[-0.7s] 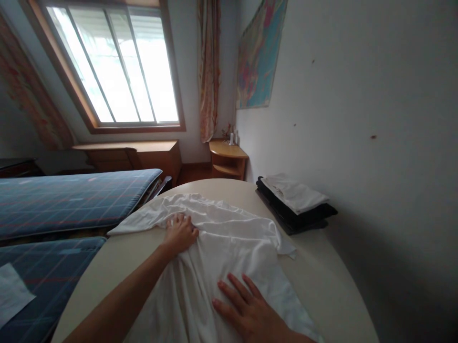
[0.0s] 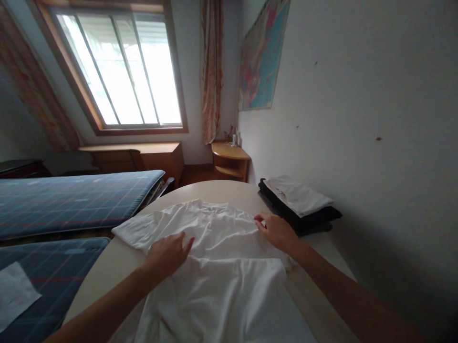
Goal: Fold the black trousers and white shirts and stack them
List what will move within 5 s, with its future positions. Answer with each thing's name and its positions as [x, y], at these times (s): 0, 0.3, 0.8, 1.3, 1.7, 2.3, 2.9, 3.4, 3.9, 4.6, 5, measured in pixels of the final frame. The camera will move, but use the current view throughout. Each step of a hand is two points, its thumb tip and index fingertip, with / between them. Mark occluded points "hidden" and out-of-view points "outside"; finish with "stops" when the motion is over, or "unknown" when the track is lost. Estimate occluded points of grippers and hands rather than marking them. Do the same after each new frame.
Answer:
white T-shirt: [218, 267] [215, 265] [213, 252] [211, 256] [215, 256] [220, 257] [220, 254] [221, 257] [218, 258] [216, 254] [217, 253]
left hand: [191, 240]/[185, 244] [189, 221]/[186, 214] [190, 212]/[178, 206] [173, 214]/[176, 211] [174, 212]/[177, 207] [201, 218]/[201, 209] [176, 211]/[177, 207] [180, 227]/[179, 225] [168, 223]/[162, 224] [171, 210]/[169, 209] unknown
right hand: [259, 222]/[256, 221] [260, 221]/[260, 220] [236, 206]/[240, 196] [238, 215]/[241, 210] [260, 207]/[257, 207] [220, 227]/[225, 216] [237, 217]/[241, 208] stops

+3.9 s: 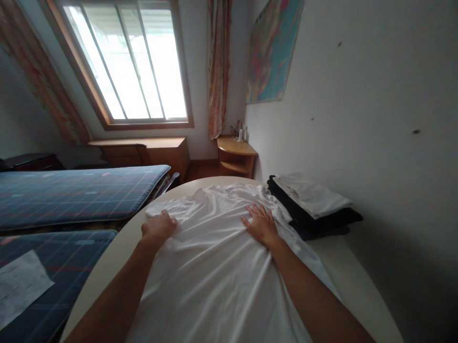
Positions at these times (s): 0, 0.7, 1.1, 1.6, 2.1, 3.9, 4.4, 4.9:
white T-shirt: [223, 257] [221, 253] [222, 252] [227, 253] [226, 254] [220, 253] [219, 253] [223, 247]
left hand: [172, 220]/[167, 220] [176, 206]/[174, 205] unknown

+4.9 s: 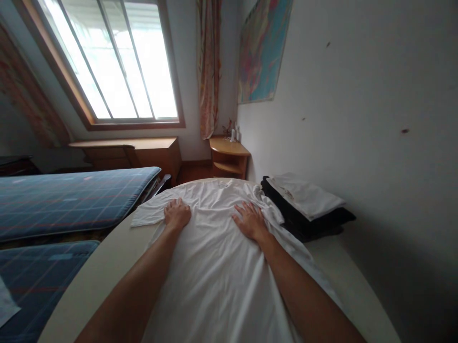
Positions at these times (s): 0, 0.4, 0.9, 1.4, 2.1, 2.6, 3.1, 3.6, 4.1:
white T-shirt: [217, 253] [207, 262] [190, 273] [190, 265] [199, 259] [182, 274] [183, 274] [186, 265] [188, 262]
left hand: [184, 207]/[180, 201] [169, 214]/[165, 207] [143, 229]/[138, 222] [154, 220]/[149, 214] [164, 214]/[160, 205] [147, 233]/[147, 223] [192, 219]/[188, 209] [181, 219]/[174, 208] [198, 223]/[197, 212]
right hand: [233, 215]/[236, 206] [225, 226]/[227, 213] [201, 246]/[207, 228] [201, 235]/[207, 219] [212, 225]/[215, 213] [198, 245]/[204, 227] [194, 253]/[198, 234] [253, 211]/[254, 208] [242, 214]/[247, 219]

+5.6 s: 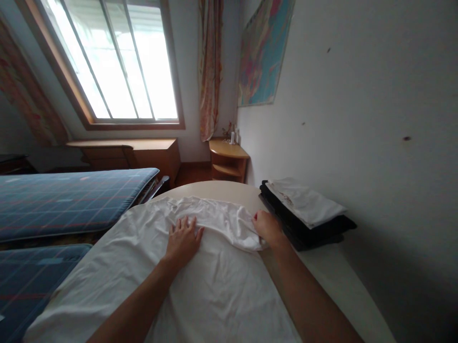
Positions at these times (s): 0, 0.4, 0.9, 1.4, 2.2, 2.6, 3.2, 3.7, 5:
left hand: [201, 228]/[195, 218] [201, 228]/[195, 215] [201, 229]/[196, 216] [201, 229]/[197, 216] [193, 225]/[186, 214] [194, 227]/[190, 215] [201, 233]/[198, 218] stops
right hand: [254, 219]/[256, 220] [252, 210]/[254, 203] [260, 224]/[265, 224] [263, 208]/[259, 208] [258, 212]/[260, 212] [264, 215]/[265, 209] [238, 219]/[248, 209] [224, 214]/[232, 205] [264, 211]/[264, 210]

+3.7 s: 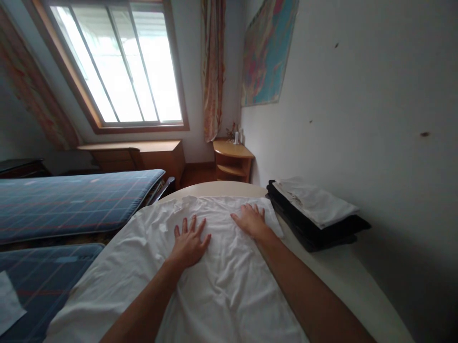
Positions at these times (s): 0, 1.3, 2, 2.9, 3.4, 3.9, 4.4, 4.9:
left hand: [209, 235]/[205, 219] [208, 235]/[205, 219] [208, 235]/[205, 219] [198, 220]/[201, 218] [200, 226]/[201, 222] [209, 231]/[212, 220] [214, 239]/[218, 227] [217, 242]/[220, 224]
right hand: [231, 214]/[238, 206] [272, 211]/[271, 211] [250, 202]/[243, 199] [218, 244]/[215, 242] [222, 235]/[221, 231] [251, 244]/[247, 234] [256, 240]/[250, 239] [219, 213]/[222, 201]

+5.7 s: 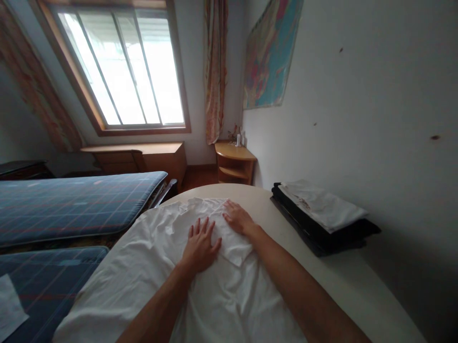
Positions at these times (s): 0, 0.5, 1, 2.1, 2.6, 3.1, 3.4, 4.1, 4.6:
white T-shirt: [192, 272] [194, 274] [195, 274] [195, 274] [195, 275] [196, 277] [196, 278] [195, 278] [203, 279]
left hand: [219, 240]/[216, 223] [212, 231]/[211, 222] [201, 227]/[205, 222] [200, 226]/[197, 220] [199, 226]/[202, 222] [202, 226]/[203, 222] [206, 228]/[208, 221] [223, 240]/[220, 223] [233, 237]/[230, 221]
right hand: [225, 213]/[224, 205] [232, 220]/[229, 213] [232, 222]/[229, 209] [228, 225]/[230, 213] [223, 257]/[225, 245] [240, 265]/[236, 268] [236, 270]/[233, 269] [254, 241]/[256, 239] [268, 243]/[271, 246]

